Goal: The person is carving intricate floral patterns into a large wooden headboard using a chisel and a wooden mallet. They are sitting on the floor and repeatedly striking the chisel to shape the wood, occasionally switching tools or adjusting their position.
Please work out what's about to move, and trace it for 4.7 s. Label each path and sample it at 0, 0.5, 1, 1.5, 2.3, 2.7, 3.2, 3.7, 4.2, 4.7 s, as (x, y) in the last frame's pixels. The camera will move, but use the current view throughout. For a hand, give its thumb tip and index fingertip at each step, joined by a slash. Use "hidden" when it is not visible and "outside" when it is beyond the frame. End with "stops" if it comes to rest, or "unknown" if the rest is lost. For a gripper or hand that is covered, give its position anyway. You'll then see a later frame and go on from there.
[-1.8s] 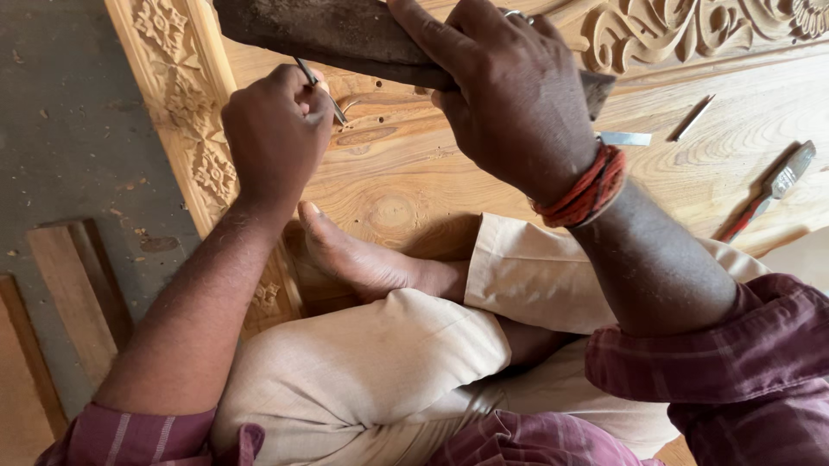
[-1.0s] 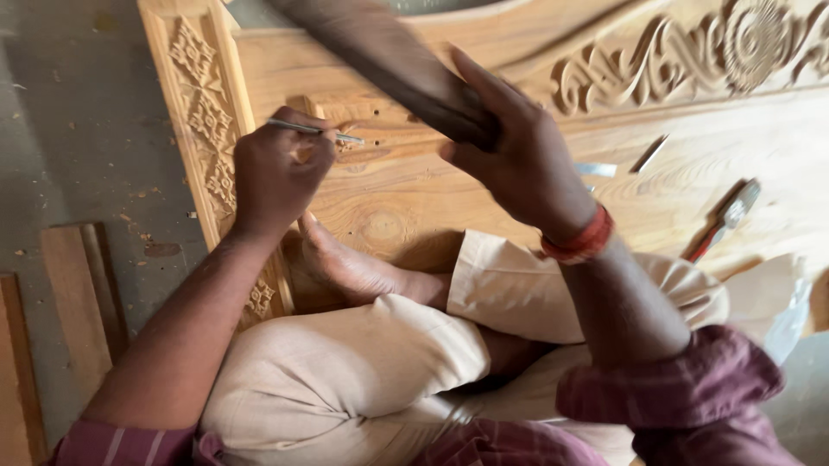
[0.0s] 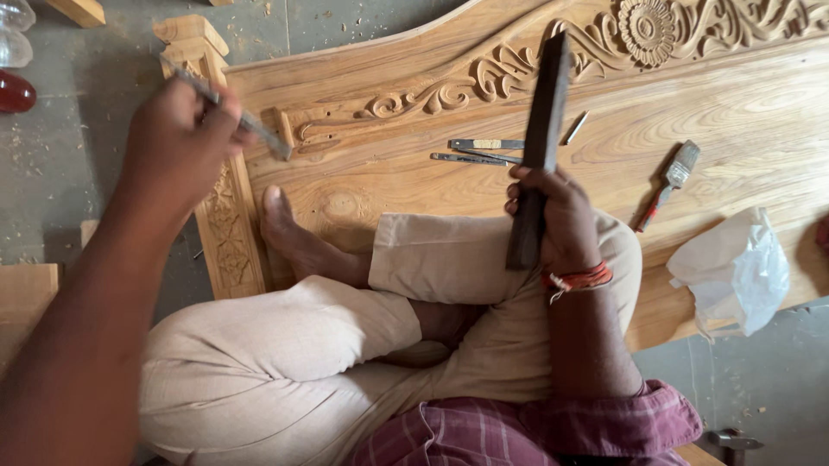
dark wooden mallet stick: (540, 149) (479, 108) (436, 143) (495, 131) (475, 149) (476, 150) (477, 149) (450, 144) (450, 147) (464, 143)
thin steel carving chisel: (228, 109) (269, 163) (285, 116) (435, 120) (411, 115) stops
left hand: (229, 102)/(232, 102) (271, 159)/(278, 157) (294, 112)/(295, 107) (462, 110)/(458, 117) (439, 108)/(436, 116) stops
right hand: (530, 170)/(526, 164) (470, 168)/(483, 128) (425, 162)/(432, 152) (482, 147)/(482, 149) (458, 166)/(469, 161) (456, 167)/(473, 158) (456, 168)/(476, 156) (429, 170)/(463, 146) (431, 165)/(464, 143) (442, 165)/(469, 147)

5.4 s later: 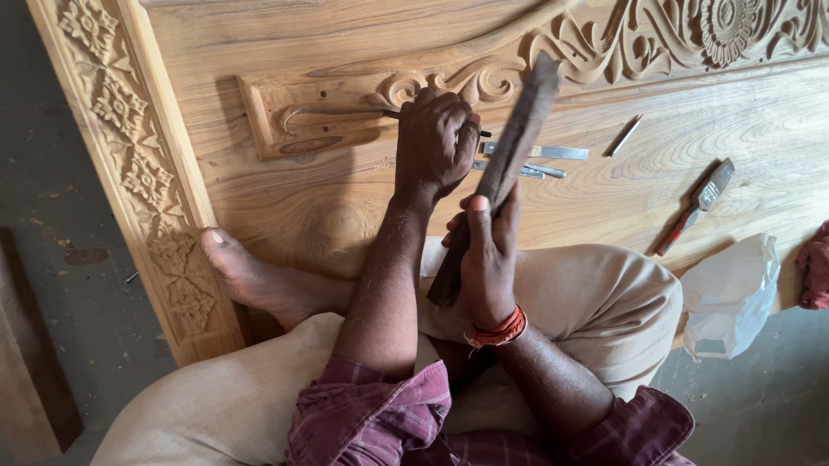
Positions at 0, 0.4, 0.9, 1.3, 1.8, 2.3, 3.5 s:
dark wooden mallet stick: (501, 175) (505, 173) (519, 179) (520, 177) (504, 181) (500, 182) (514, 173)
thin steel carving chisel: (437, 123) (436, 122) (432, 123) (429, 122) (431, 125) (433, 126) (293, 143)
left hand: (476, 116)/(470, 121) (476, 115)/(469, 122) (473, 117)/(464, 124) (471, 117)/(466, 120) (471, 115)/(463, 120) (469, 119)/(460, 128) (298, 143)/(279, 142)
right hand: (480, 200)/(499, 170) (484, 200)/(508, 169) (492, 203)/(521, 174) (492, 201)/(522, 173) (484, 203)/(510, 173) (478, 205)/(487, 180) (472, 220)/(523, 154)

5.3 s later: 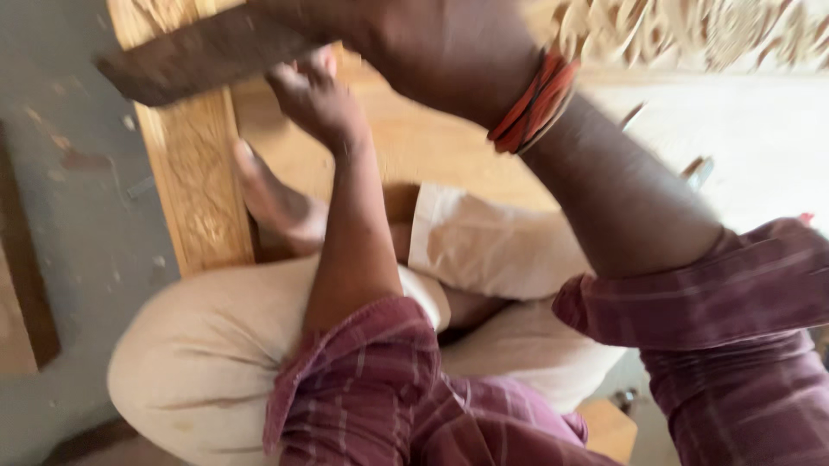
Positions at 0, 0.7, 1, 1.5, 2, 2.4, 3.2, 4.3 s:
dark wooden mallet stick: (266, 32) outside outside outside outside outside outside outside
thin steel carving chisel: (301, 65) (308, 47) (312, 50) (309, 38) (298, 34) (305, 29) (318, 34) (318, 34)
left hand: (299, 53)/(294, 46) (304, 40)/(293, 21) (308, 39)/(299, 23) (310, 31)/(317, 33) (307, 22)/(304, 25) (312, 20)/(314, 29) (320, 24)/(309, 13) (323, 25)/(323, 28)
right hand: (350, 32)/(306, 1) (335, 0)/outside (330, 0)/outside outside outside outside outside outside

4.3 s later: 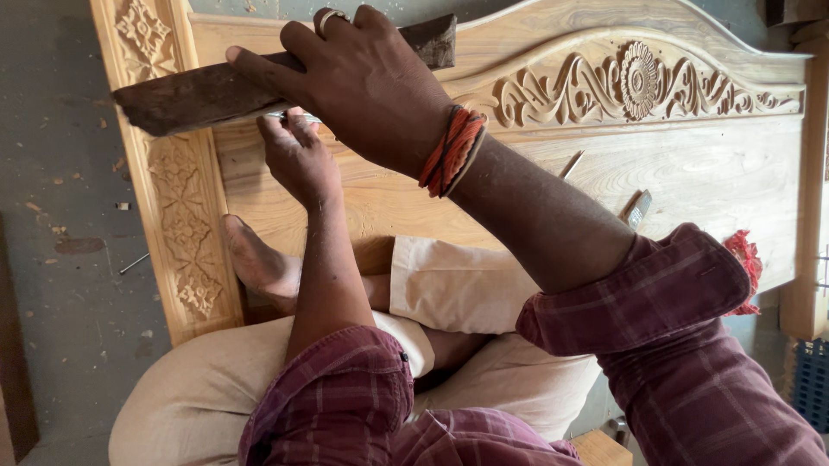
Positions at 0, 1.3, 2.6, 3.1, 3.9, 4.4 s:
dark wooden mallet stick: (282, 78) (279, 73) (313, 82) (291, 74) (324, 76) (292, 69)
left hand: (292, 109)/(292, 111) (295, 109)/(296, 112) (303, 114)/(294, 102) (309, 112)/(303, 111) (313, 109)/(307, 107) (315, 110)/(311, 114)
right hand: (297, 90)/(230, 45) (292, 84)/(229, 41) (314, 92)/(255, 56) (303, 88)/(243, 47) (320, 89)/(271, 50) (318, 86)/(262, 48)

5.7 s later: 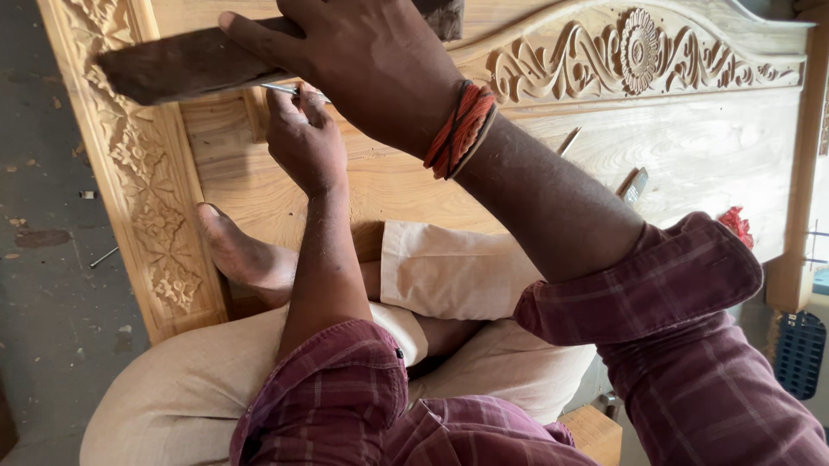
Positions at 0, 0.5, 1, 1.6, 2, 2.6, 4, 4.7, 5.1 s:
dark wooden mallet stick: (278, 47) (324, 56) (288, 46) (310, 54) (309, 55) (339, 59) (606, 165) (613, 167) (617, 156)
thin steel carving chisel: (294, 92) (301, 97) (300, 96) (303, 96) (299, 96) (311, 97) (398, 140) (345, 111) (392, 114)
left hand: (308, 90)/(301, 91) (312, 89)/(305, 88) (315, 91)/(311, 96) (318, 94)/(316, 98) (319, 95)/(316, 99) (322, 97)/(321, 101) (392, 130)/(392, 141) (327, 126)/(310, 129) (364, 133)/(354, 133)
right hand: (301, 58)/(240, 18) (319, 73)/(269, 34) (310, 51)/(258, 14) (319, 57)/(256, 16) (312, 57)/(260, 21) (318, 71)/(270, 42) (570, 154)/(560, 159) (560, 149)/(551, 156) (559, 147)/(553, 152)

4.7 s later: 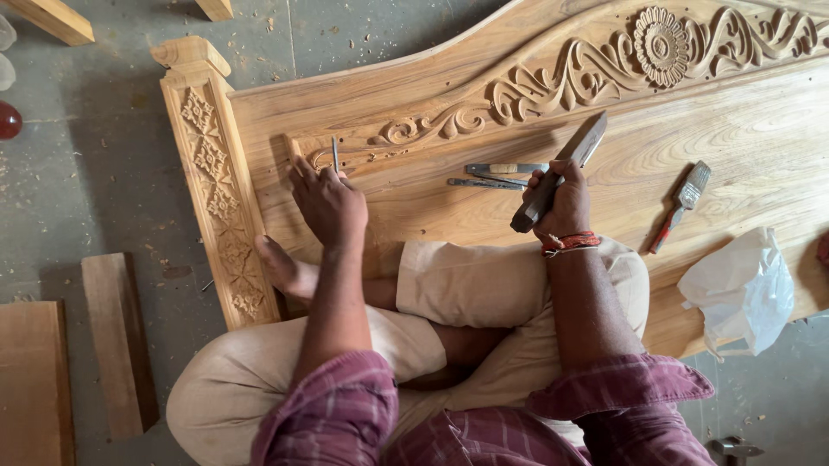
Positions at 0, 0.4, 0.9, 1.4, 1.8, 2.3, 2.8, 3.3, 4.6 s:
dark wooden mallet stick: (561, 172) (558, 163) (550, 164) (576, 176) (570, 186) (553, 202) stops
thin steel carving chisel: (335, 160) (370, 157) (380, 176) (410, 204) (401, 208) (389, 214) (345, 219) stops
short pencil: (591, 153) (591, 153) (591, 153) (591, 153) (591, 153) (573, 167) (595, 129) (378, 181) (374, 174)
left hand: (338, 172)/(329, 175) (367, 172)/(361, 174) (390, 185)/(387, 186) (404, 220)/(398, 220) (390, 223)/(383, 217) (381, 219)/(381, 218) (399, 313)/(387, 301) (382, 337)/(381, 341) (393, 335)/(383, 343)
right hand: (553, 161)/(550, 168) (550, 159)/(549, 164) (541, 160)/(540, 166) (554, 170)/(547, 187) (554, 179)/(554, 198) (578, 157)/(585, 160) (575, 131)/(588, 145) (371, 178)/(376, 177) (369, 175)/(372, 177)

